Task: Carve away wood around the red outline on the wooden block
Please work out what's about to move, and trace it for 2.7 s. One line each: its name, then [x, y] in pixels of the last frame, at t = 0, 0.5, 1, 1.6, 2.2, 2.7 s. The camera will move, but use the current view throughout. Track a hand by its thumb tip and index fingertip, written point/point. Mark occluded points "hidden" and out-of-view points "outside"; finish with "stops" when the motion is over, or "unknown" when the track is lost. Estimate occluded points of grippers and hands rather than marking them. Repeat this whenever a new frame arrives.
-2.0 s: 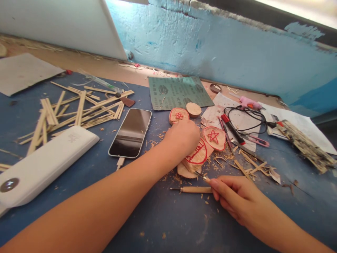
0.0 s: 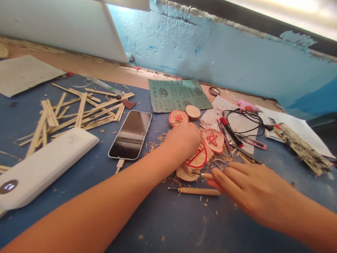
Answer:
wood-handled carving chisel: [209, 176] [204, 172] [208, 182] [207, 173] [204, 175] [199, 171]
right hand: [215, 185]/[218, 185] [210, 173]/[223, 185] [223, 193]/[222, 194] [214, 180]/[228, 190] [209, 177]/[226, 191] [209, 167]/[224, 179]

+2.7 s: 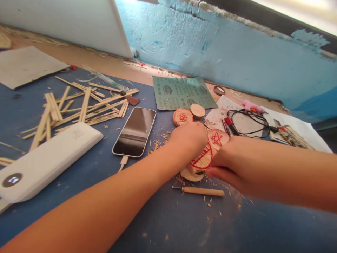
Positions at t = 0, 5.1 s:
wood-handled carving chisel: [204, 171] [211, 173]
right hand: [214, 168]/[230, 180] [231, 183]/[225, 188]

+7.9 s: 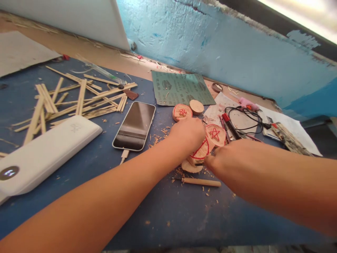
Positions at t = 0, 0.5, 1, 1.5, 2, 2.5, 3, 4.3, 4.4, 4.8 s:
wood-handled carving chisel: hidden [212, 171] [210, 174] [209, 173] [208, 170] [208, 170] [202, 165] [210, 174] stops

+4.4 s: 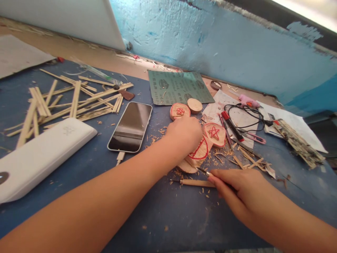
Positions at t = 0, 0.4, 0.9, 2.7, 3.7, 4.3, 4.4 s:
right hand: [212, 180]/[213, 194] [211, 178]/[215, 200] [212, 183]/[204, 177] unknown

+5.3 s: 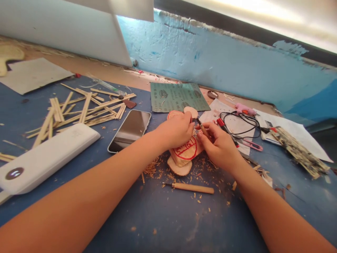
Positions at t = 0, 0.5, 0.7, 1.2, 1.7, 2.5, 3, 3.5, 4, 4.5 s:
wood-handled carving chisel: [205, 132] [201, 134] [202, 135] [202, 136] [203, 136] [195, 137] [193, 134] [230, 120] [209, 162] [202, 151]
left hand: [193, 125]/[190, 124] [189, 125]/[193, 123] [190, 126]/[192, 125] [190, 128]/[192, 128] [194, 132]/[186, 139] [186, 141]/[187, 134] [181, 127]/[179, 131] [190, 160]/[191, 135] [186, 158]/[190, 133] [185, 158]/[184, 140]
right hand: [198, 135]/[196, 132] [197, 137]/[197, 140] [196, 139]/[198, 141] [195, 141]/[197, 141] [195, 140]/[199, 143] [196, 142]/[187, 130] [197, 141]/[189, 130] [224, 124]/[222, 115] [197, 169]/[198, 169] [192, 163]/[198, 140]

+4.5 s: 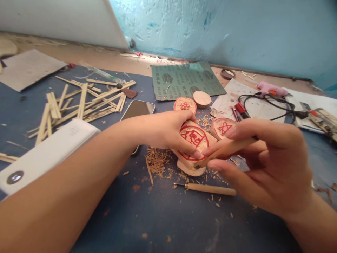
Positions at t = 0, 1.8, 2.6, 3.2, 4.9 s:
wood-handled carving chisel: [228, 150] [224, 165] [236, 157] [229, 144] [197, 169]
left hand: [199, 155]/[196, 132] [203, 158]/[195, 125] [200, 157]/[195, 128] [199, 158]/[194, 129] unknown
right hand: [212, 165]/[224, 136] [224, 181]/[223, 179] [218, 169]/[220, 156] [215, 158]/[227, 142] [233, 123]/[249, 174]

